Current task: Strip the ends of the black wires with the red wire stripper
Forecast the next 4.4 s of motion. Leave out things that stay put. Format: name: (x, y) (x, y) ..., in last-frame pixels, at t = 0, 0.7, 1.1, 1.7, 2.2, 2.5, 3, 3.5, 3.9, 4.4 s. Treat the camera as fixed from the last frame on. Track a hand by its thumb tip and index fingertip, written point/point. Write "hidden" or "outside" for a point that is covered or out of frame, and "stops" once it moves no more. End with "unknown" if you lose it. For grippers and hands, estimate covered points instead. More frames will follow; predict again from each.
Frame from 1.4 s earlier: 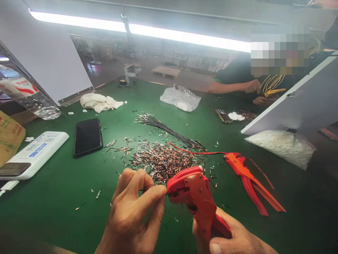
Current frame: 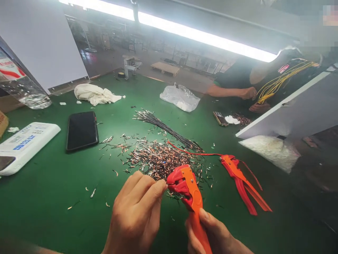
red and orange wire stripper: (194, 203) (196, 200) (203, 200) (200, 201) (200, 202) (200, 204) (199, 208) (200, 213) (197, 209) (192, 204)
black wire with blue sleeve: (167, 183) (174, 194) (167, 184) (169, 186) (168, 186) (168, 190) (169, 199) (167, 205) (164, 206) (160, 195)
left hand: (155, 189)/(167, 188) (157, 192)/(172, 191) (154, 186)/(165, 181) (154, 185)/(166, 191) (153, 188)/(164, 197) (149, 195)/(163, 204) (145, 210)/(163, 217) (141, 219)/(165, 223) (142, 215)/(162, 221) (148, 201)/(161, 206)
right hand: (201, 201)/(202, 253) (205, 220)/(178, 233) (204, 235)/(179, 226) (206, 245)/(179, 229) (204, 248)/(179, 228) (203, 253)/(185, 240) outside/(191, 243) outside outside (195, 234)/outside

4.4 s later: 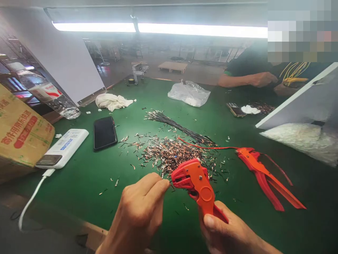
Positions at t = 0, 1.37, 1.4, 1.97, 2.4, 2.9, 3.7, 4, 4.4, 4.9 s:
red and orange wire stripper: (204, 194) (205, 198) (207, 196) (218, 189) (216, 188) (215, 189) (219, 192) (216, 176) (216, 176) (231, 179)
black wire with blue sleeve: (171, 183) (170, 175) (172, 174) (189, 181) (191, 184) (188, 184) (190, 186) (158, 206) (155, 209) (162, 187)
left hand: (160, 187)/(172, 192) (164, 177)/(170, 178) (165, 177)/(171, 178) (185, 186)/(193, 185) (188, 190)/(199, 189) (183, 191)/(192, 192) (183, 191)/(189, 189) (203, 221)/(194, 183) (191, 211)/(197, 193) (193, 191)/(204, 184)
right hand: (207, 220)/(209, 245) (216, 212)/(200, 234) (217, 212)/(202, 233) (231, 218)/(215, 238) (228, 224)/(216, 242) (212, 222)/(208, 242) outside/(193, 223) (219, 230)/(190, 192) (215, 230)/(187, 193) (204, 207)/(198, 199)

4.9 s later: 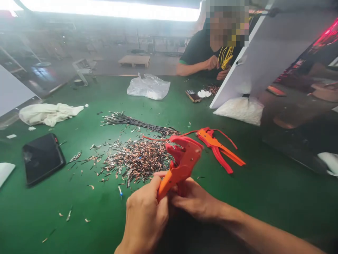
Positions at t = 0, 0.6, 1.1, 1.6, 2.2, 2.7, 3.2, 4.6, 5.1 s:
red and orange wire stripper: (181, 169) (171, 161) (175, 158) (177, 160) (162, 153) stops
red and orange wire stripper: (214, 145) (214, 145) (214, 145) (214, 145) (212, 142) (190, 145) (176, 149) (176, 159) (175, 158)
black wire with blue sleeve: (123, 200) (132, 200) (133, 201) (117, 197) (151, 172) (138, 166) (134, 169) (136, 166) (143, 170)
left hand: (159, 190)/(169, 178) (160, 185)/(169, 180) (176, 178)/(174, 180) (150, 172)/(154, 180) (149, 177)/(153, 174) (135, 172)/(142, 170) (133, 172)/(139, 174) (134, 174)/(137, 169) (141, 176)/(148, 176)
right hand: (166, 204)/(161, 197) (176, 196)/(162, 178) (173, 193)/(165, 185) (185, 171)/(191, 174) (216, 161)/(226, 152) (195, 169)/(183, 156) (169, 177)/(160, 174) (169, 199)/(163, 199) (167, 187)/(160, 184)

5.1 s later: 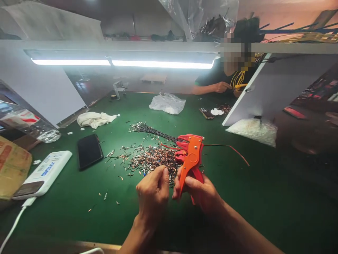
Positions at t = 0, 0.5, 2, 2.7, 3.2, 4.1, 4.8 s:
red and orange wire stripper: (191, 161) (195, 159) (202, 176) (203, 181) (198, 180) (192, 182) (186, 182)
black wire with blue sleeve: (165, 167) hidden (167, 172) (168, 173) (167, 175) (162, 174) (161, 176)
left hand: (165, 170)/(168, 173) (187, 184)/(192, 182) (161, 168)/(165, 180) (160, 169)/(164, 182) (159, 172)/(163, 187) (158, 174)/(161, 177) (149, 177)/(160, 183)
right hand: (185, 179)/(179, 178) (192, 179)/(187, 176) (212, 206)/(196, 204) (211, 212)/(197, 207) (202, 212)/(197, 206) (192, 203)/(198, 222) (191, 213)/(189, 231)

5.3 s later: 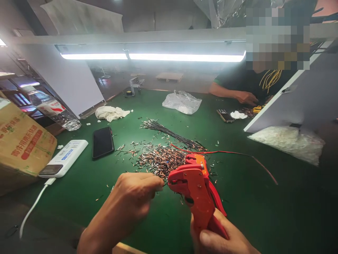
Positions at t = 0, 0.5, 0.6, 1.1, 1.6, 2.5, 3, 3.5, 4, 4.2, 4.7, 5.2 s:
red and orange wire stripper: (203, 167) (203, 167) (203, 167) (203, 167) (205, 170) (205, 167) (220, 168) (232, 153) (222, 157) (220, 157) (220, 158) (226, 160)
red and orange wire stripper: (201, 198) (198, 202) (198, 203) (233, 166) (237, 166) stops
black wire with blue sleeve: (165, 183) (164, 186) (163, 182) (165, 166) (171, 188) stops
left hand: (146, 187)/(161, 197) (159, 185)/(162, 192) (157, 182)/(160, 190) (163, 167)/(168, 168) (194, 194)/(192, 194) (207, 194)/(204, 198) (223, 201)/(216, 207) (198, 177)/(180, 152) (216, 186)/(210, 185) (220, 198)/(211, 201) (222, 209)/(219, 208) (201, 174)/(204, 189)

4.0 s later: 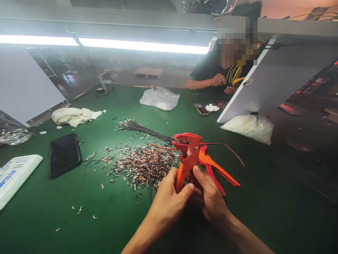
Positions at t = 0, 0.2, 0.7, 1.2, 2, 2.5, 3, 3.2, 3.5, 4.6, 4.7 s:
red and orange wire stripper: (190, 161) (185, 163) (188, 161) (194, 163) (185, 169) (186, 175) (208, 164) (203, 164) (196, 165) hidden hidden
black wire with blue sleeve: (151, 195) (151, 195) (151, 195) (151, 195) (151, 195) (152, 193) (153, 192) (153, 191) (154, 190) (164, 155) (159, 152)
left hand: (194, 184)/(189, 183) (197, 197)/(190, 200) (200, 209)/(197, 206) (178, 176)/(184, 188) (169, 171)/(184, 187) (165, 174)/(174, 184) (155, 189)/(145, 186) (151, 191)/(147, 192) (147, 187)/(149, 193) (161, 158)/(166, 158) (156, 156)/(161, 156)
right hand: (194, 167)/(192, 184) (189, 174)/(184, 191) (186, 179)/(179, 200) (190, 182)/(176, 197) (182, 181)/(170, 190) (179, 191)/(169, 179) (188, 191)/(183, 178) (190, 186)/(186, 171) (192, 182)/(188, 167) (222, 190)/(207, 168) (223, 196)/(205, 172)

